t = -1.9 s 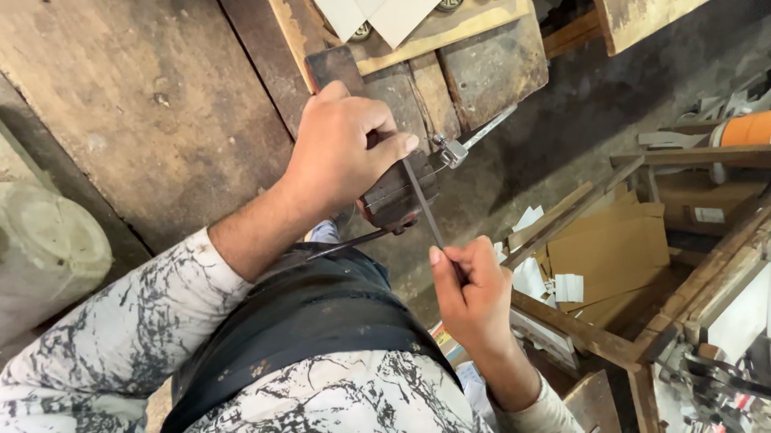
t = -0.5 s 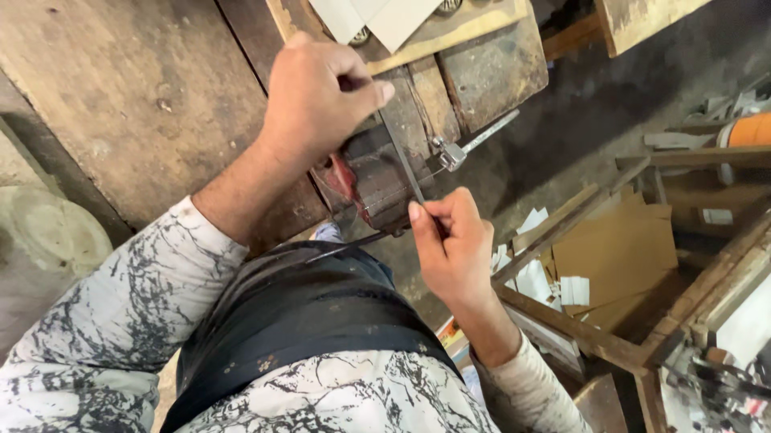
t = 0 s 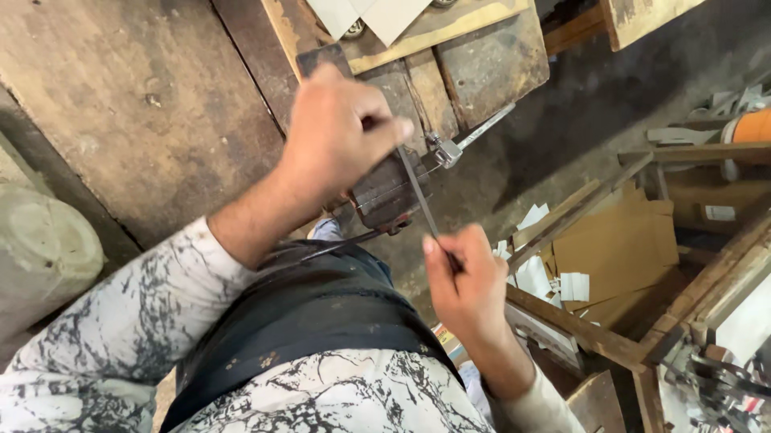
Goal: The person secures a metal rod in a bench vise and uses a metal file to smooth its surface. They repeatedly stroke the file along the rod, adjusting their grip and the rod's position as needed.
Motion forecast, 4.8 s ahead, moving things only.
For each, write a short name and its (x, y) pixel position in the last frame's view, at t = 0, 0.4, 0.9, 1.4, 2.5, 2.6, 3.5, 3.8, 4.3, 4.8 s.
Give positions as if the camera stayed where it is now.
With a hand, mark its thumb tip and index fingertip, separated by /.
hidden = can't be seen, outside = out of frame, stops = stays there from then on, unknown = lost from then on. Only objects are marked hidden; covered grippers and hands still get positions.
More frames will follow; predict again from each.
thin metal file with reddish handle: (422, 202) (418, 207) (409, 175) (415, 196) (424, 205) (417, 189) (420, 176) (426, 199) (405, 155) (432, 203)
left hand: (400, 119)/(374, 121) (399, 126)/(371, 129) (394, 105)/(369, 104) (402, 114)/(375, 117) (406, 123)/(383, 124) (403, 119)/(383, 119) (394, 108)/(368, 108) (412, 120)/(382, 125) (402, 90)/(374, 90) (417, 127)/(390, 124)
right hand: (422, 229)/(437, 240) (419, 231)/(435, 241) (425, 222)/(440, 233) (420, 220)/(435, 231) (427, 229)/(442, 240) (425, 225)/(440, 236) (431, 226)/(446, 235) (429, 229)/(445, 240) (420, 208)/(436, 219) (433, 230)/(447, 241)

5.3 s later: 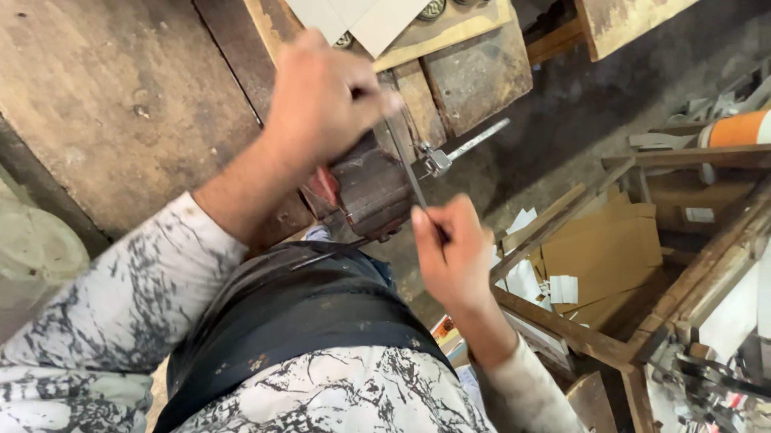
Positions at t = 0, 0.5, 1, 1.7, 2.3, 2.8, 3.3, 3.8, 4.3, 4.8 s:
thin metal file with reddish handle: (410, 174) (419, 187) (425, 195) (437, 178) (415, 168) (426, 196) (432, 178) (424, 178) (432, 195) (419, 162)
metal rod with clamp block: (455, 154) (455, 154) (455, 154) (455, 146) (460, 144) (460, 145) (458, 145) (459, 143) (463, 147) (457, 138)
left hand: (406, 107)/(375, 109) (402, 116)/(376, 114) (407, 116)/(384, 116) (457, 59)/(440, 113) (446, 13)/(457, 120) (454, 17)/(450, 138) (448, 26)/(449, 127) (452, 27)/(452, 126) (453, 28)/(448, 134) (450, 27)/(450, 121)
right hand: (419, 212)/(435, 224) (426, 223)/(441, 236) (426, 222)/(441, 232) (447, 234)/(453, 209) (434, 231)/(433, 207) (441, 239)/(440, 215) (444, 237)/(446, 213) (442, 241)/(442, 217) (441, 231)/(439, 207) (442, 228)/(441, 203)

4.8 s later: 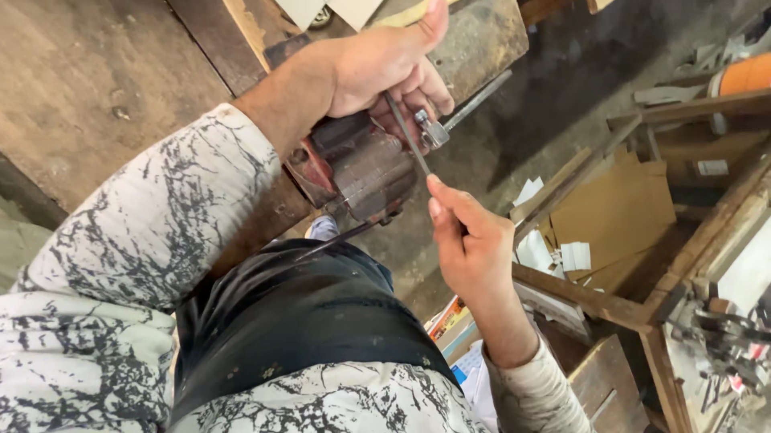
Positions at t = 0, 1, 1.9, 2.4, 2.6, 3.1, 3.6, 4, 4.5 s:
thin metal file with reddish handle: (414, 149) hidden (481, 99) stops
metal rod with clamp block: (453, 121) (419, 137) (419, 137) (439, 136) (456, 118) (434, 109) (439, 108) (437, 91) (447, 124)
bench vise handle bar: (335, 239) (335, 239) (335, 239) (335, 239) (363, 235) (352, 208) (346, 206) (355, 186) (399, 182)
left hand: (433, 2)/(442, 103) (341, 15)/(359, 56) (394, 169)/(374, 152) (503, 166)/(461, 184) (517, 155)/(481, 170) (488, 138)/(458, 149) (492, 139)/(459, 147) (489, 119)/(459, 119) (490, 160)/(457, 161)
right hand: (440, 214)/(437, 188) (491, 69)/(489, 68) (542, 171)/(546, 158) (408, 291)/(401, 266) (375, 274)/(369, 255) (371, 206)/(355, 212) (361, 201)/(350, 213) (370, 185)/(360, 190) (441, 174)/(433, 180)

